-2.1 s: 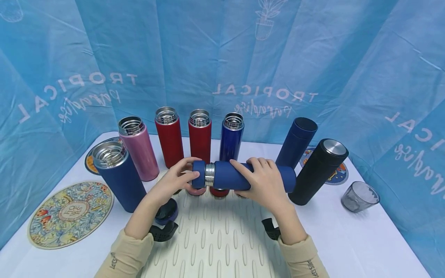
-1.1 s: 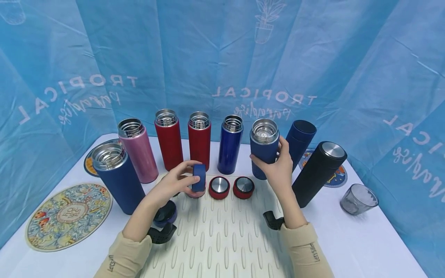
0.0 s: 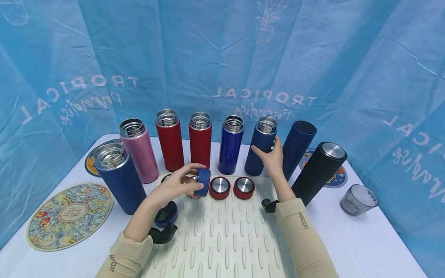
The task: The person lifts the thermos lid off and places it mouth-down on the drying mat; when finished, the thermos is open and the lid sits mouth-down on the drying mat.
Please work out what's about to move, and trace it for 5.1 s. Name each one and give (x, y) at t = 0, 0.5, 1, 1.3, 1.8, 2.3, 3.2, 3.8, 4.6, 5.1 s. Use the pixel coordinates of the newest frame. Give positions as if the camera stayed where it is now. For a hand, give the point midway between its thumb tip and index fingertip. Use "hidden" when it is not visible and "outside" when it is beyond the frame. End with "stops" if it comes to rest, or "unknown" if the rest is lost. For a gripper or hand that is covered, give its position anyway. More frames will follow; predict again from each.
blue thermos lid: (202, 182) (206, 184) (197, 202) (194, 209) stops
matte blue thermos body: (294, 152) (294, 152) (294, 152) (294, 152) (294, 152) (294, 152) (294, 152) (292, 153) (288, 150) (279, 152)
blue thermos lid: (303, 130) (303, 130) (303, 130) (303, 130) (303, 130) (303, 130) (303, 130) (304, 131) (296, 124) (278, 128)
left hand: (201, 175) (204, 181) (196, 199) (193, 207) stops
right hand: (259, 139) (259, 140) (259, 140) (259, 140) (259, 140) (259, 140) (286, 141) (291, 144) (284, 139) (272, 143)

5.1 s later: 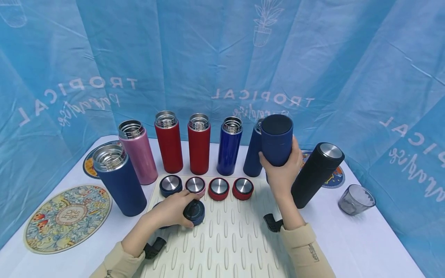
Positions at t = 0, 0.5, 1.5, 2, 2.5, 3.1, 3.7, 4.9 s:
matte blue thermos body: (277, 153) (261, 161) (266, 176) (263, 180) (260, 183) stops
blue thermos lid: (277, 129) (243, 146) (225, 170) (220, 176) (215, 181) stops
left hand: (194, 210) (194, 209) (201, 183) (212, 176) (213, 182) (210, 180) stops
right hand: (270, 144) (253, 157) (241, 173) (236, 177) (231, 182) stops

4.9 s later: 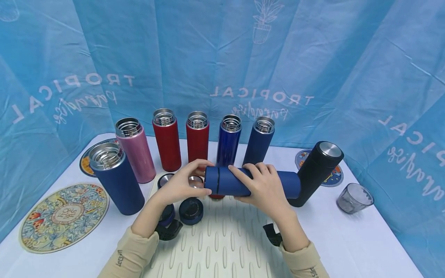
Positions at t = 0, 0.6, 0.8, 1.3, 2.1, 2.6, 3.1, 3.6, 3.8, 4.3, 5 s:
matte blue thermos body: (259, 183) (259, 183) (260, 183) (259, 183) (259, 183) (260, 183) (259, 183) (259, 183) (260, 183) (260, 181) (261, 165)
right hand: (227, 183) (227, 183) (228, 182) (227, 182) (227, 182) (228, 183) (227, 182) (228, 182) (229, 182) (231, 180) (249, 161)

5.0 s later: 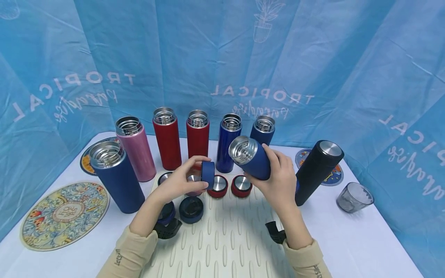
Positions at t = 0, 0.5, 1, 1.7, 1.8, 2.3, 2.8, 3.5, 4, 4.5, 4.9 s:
matte blue thermos body: (261, 164) (275, 155) (283, 148) (288, 150) stops
blue thermos lid: (208, 175) (209, 176) (211, 178) (212, 184) (214, 186) (216, 203) (218, 208) stops
left hand: (204, 171) (206, 173) (208, 174) (212, 183) (213, 185) (216, 202) (218, 206) (218, 209) (217, 210) (218, 208) (217, 200)
right hand: (250, 160) (268, 149) (279, 141) (288, 141) (289, 140) (289, 139) (294, 139) (347, 145) (328, 157) (305, 169) (303, 171)

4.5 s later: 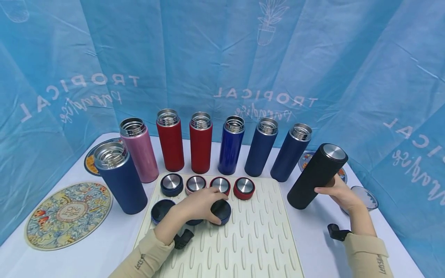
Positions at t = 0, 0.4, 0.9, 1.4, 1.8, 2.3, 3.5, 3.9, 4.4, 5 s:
black thermos body: (313, 181) (313, 181) (304, 180) (278, 175) (256, 179) stops
black lid with steel top: (333, 155) (333, 156) (315, 155) (260, 160) (228, 170) (214, 177) (212, 181) stops
left hand: (220, 209) (219, 202) (216, 193) (211, 184) (209, 177) (204, 173) (209, 179) (209, 178) (207, 174) (206, 172)
right hand: (308, 172) (306, 174) (295, 174) (265, 174) (244, 178) (234, 181) stops

